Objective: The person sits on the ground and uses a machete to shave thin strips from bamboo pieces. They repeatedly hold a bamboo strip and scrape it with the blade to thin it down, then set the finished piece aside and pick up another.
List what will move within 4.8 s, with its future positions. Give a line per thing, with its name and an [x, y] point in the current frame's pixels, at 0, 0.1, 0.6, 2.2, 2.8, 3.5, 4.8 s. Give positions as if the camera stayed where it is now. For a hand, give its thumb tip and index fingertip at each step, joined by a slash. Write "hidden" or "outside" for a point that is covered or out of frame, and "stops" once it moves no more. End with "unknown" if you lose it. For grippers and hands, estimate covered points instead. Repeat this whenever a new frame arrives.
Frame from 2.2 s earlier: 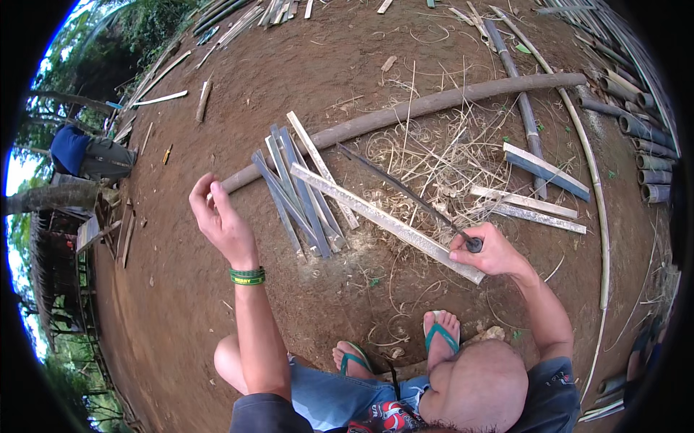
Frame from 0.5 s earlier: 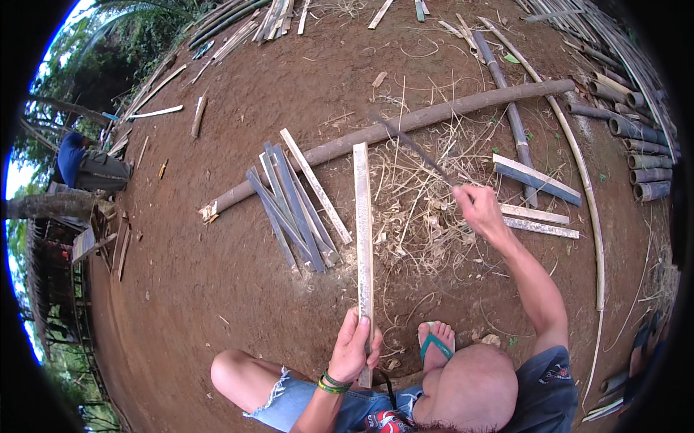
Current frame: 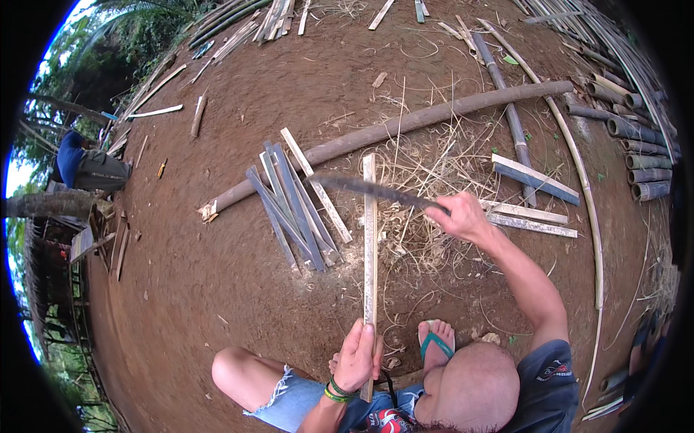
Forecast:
machete: [390, 195] [426, 132] [361, 240] [348, 291] [383, 212] [426, 131] [361, 277]
bamboo strip with dark outer side: [370, 271] [377, 272] [371, 268] [370, 255] [349, 267] [388, 266] [372, 265]
left hand: [367, 327]/[376, 338] [367, 338]/[376, 351] [367, 317]/[379, 333] [370, 300]/[377, 282] [353, 304]/[363, 287] [376, 346]/[378, 319] [366, 318]/[370, 292]
right hand: [426, 212]/[442, 221] [452, 164]/[462, 183] [408, 256]/[429, 256] [398, 296]/[420, 289] [419, 244]/[435, 260] [454, 159]/[461, 175] [408, 282]/[434, 266]

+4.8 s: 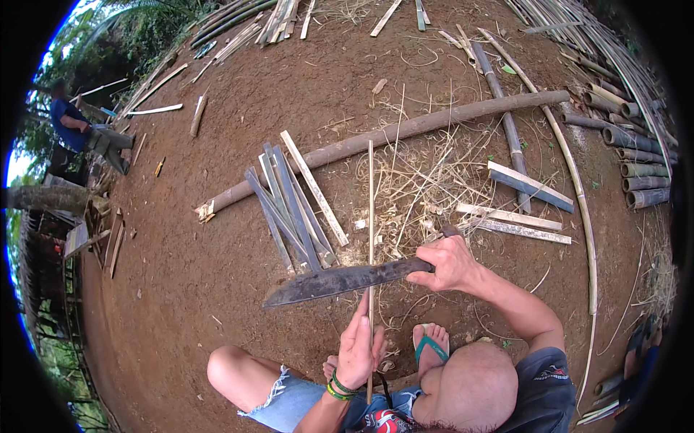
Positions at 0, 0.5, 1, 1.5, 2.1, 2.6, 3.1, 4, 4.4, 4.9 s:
machete: [360, 277] [438, 130] [353, 313] [412, 159] [355, 305] [432, 144] [420, 144] [355, 239] [344, 315] [353, 298]
bamboo strip with dark outer side: [371, 265] [361, 287] [366, 264] [375, 286] [364, 271] [357, 284] [388, 253] [364, 231] [356, 224] [360, 230]
left hand: [365, 317]/[369, 292] [348, 344]/[367, 323] [358, 311]/[374, 331] [354, 344]/[372, 324] [349, 310]/[361, 343] [346, 331]/[370, 316] [371, 322]/[394, 307] [372, 297]/[376, 284] [363, 297]/[358, 280] [366, 310]/[370, 295]
right hand: [406, 283]/[431, 268] [469, 160]/[479, 181] [398, 311]/[424, 294] [441, 176]/[456, 197] [398, 307]/[421, 295] [445, 183]/[448, 202] [406, 195]/[406, 196] [390, 274]/[399, 277] [390, 312]/[408, 299] [400, 295]/[415, 285]

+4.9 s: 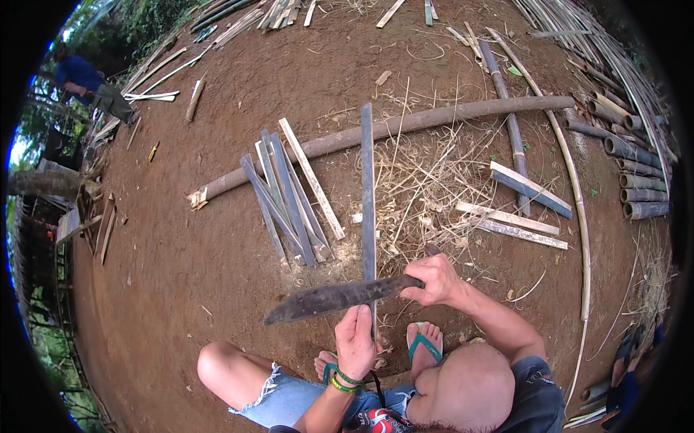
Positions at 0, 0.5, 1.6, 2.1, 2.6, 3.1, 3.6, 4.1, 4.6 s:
machete: [352, 294] [442, 213] [489, 161] [456, 141] [353, 148] [414, 140] [414, 205] [379, 177] [367, 179]
bamboo strip with dark outer side: [369, 227] [298, 213] [318, 186] [318, 186] [318, 186] hidden hidden hidden hidden
bamboo strip with dark outer side: [532, 194] [532, 194] [541, 194] [541, 194] [453, 209] [376, 174] [369, 186] [372, 216] [372, 219]
left hand: [365, 308]/[369, 292] [327, 260]/[316, 258] [356, 222]/[339, 200] [392, 207]/[389, 190] [359, 176]/[353, 164] [245, 160]/[254, 135] [312, 169]/[313, 151] [365, 221]/[367, 208] [368, 225]/[370, 212]
right hand: [402, 294]/[415, 284] [448, 246]/[451, 251] [503, 190]/[508, 177] [482, 180]/[488, 166] [396, 203]/[403, 177] [424, 219]/[426, 206] [423, 248]/[419, 264] [433, 255]/[433, 285] [427, 259]/[431, 288]

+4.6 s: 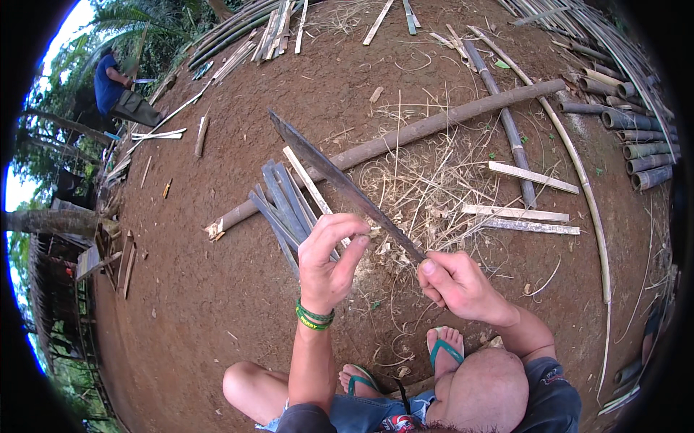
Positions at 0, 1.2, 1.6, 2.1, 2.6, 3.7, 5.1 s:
machete: [358, 197] [361, 236] [326, 245] [345, 242] [328, 263] [303, 287] [309, 300]
bamboo strip with dark outer side: [356, 232] [355, 234] [350, 241] [348, 251] [351, 256] [356, 264] [363, 269]
left hand: [364, 239]/[363, 226] [341, 247]/[319, 184] [326, 268]/[328, 257] [323, 285]/[325, 276] [325, 300]/[326, 298] [316, 299]/[309, 298] [252, 354]/[180, 234]
right hand: [422, 263]/[432, 290] [402, 272]/[418, 286] [382, 279]/[401, 287] [386, 278]/[402, 296] [381, 298]/[396, 308] [381, 318]/[397, 326] [395, 325]/[425, 312]

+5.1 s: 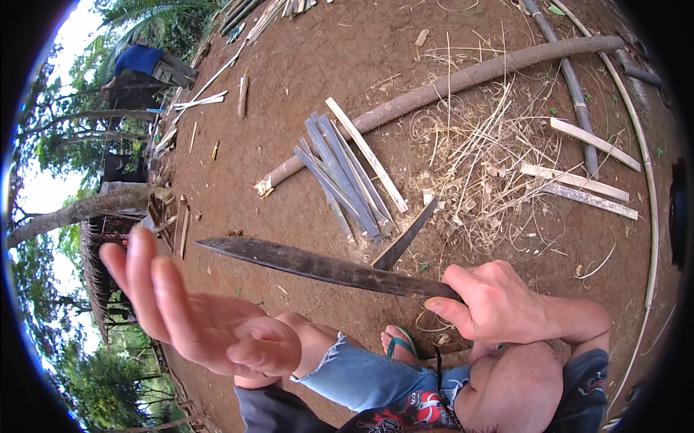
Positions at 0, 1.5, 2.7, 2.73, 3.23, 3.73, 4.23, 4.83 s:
machete: [342, 273] [402, 249] [391, 211] [390, 217] [361, 285] [370, 285] [389, 271] [430, 226]
bamboo strip with dark outer side: [402, 241] [397, 250] [384, 233] [385, 233] [408, 242] [415, 241] [421, 241] [416, 248]
left hand: [237, 362]/[156, 256] [367, 291]/[351, 304] [350, 268]/[341, 241] [354, 269]/[344, 243] [397, 281]/[385, 264] [360, 310]/[343, 297] [371, 278]/[313, 166] [384, 297]/[381, 295]
right hand: [428, 310]/[465, 296] [451, 271]/[462, 277] [456, 271]/[468, 287] [454, 275]/[467, 289] [453, 315]/[478, 298] [462, 316]/[497, 302] [469, 301]/[497, 299] [473, 245]/[494, 257]

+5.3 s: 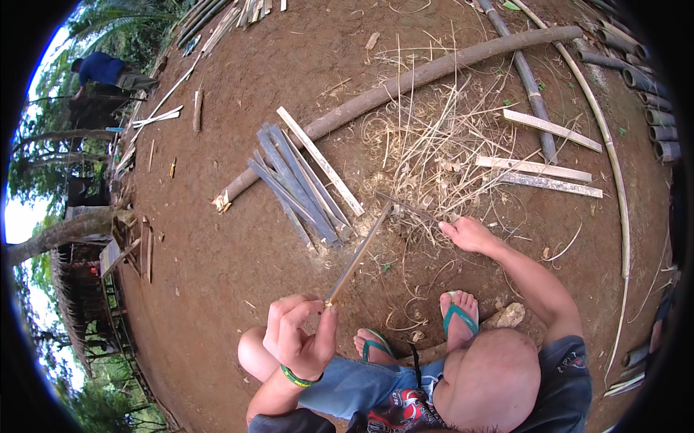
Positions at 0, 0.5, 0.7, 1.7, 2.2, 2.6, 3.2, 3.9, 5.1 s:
machete: [418, 213] [319, 285] [312, 297] [309, 296] [307, 292] [310, 292] [345, 276] [328, 282] [388, 235]
bamboo strip with dark outer side: [360, 252] [356, 255] [355, 259] [360, 256] [362, 254] [364, 254] [371, 246] [365, 254] [351, 264]
left hand: [325, 305]/[314, 306] [340, 302]/[321, 291] [340, 305]/[325, 294] [345, 300]/[327, 285] [349, 298]/[327, 282] [350, 297]/[330, 285] [240, 233]/[150, 134] [341, 308]/[329, 297] [317, 326]/[310, 315]
right hand: [441, 226]/[459, 247] [405, 307]/[421, 304] [406, 320]/[420, 311] [413, 316]/[428, 296] [409, 316]/[432, 296] [408, 316]/[434, 297] [409, 307]/[436, 294] [409, 307]/[434, 299] [424, 247]/[442, 258]

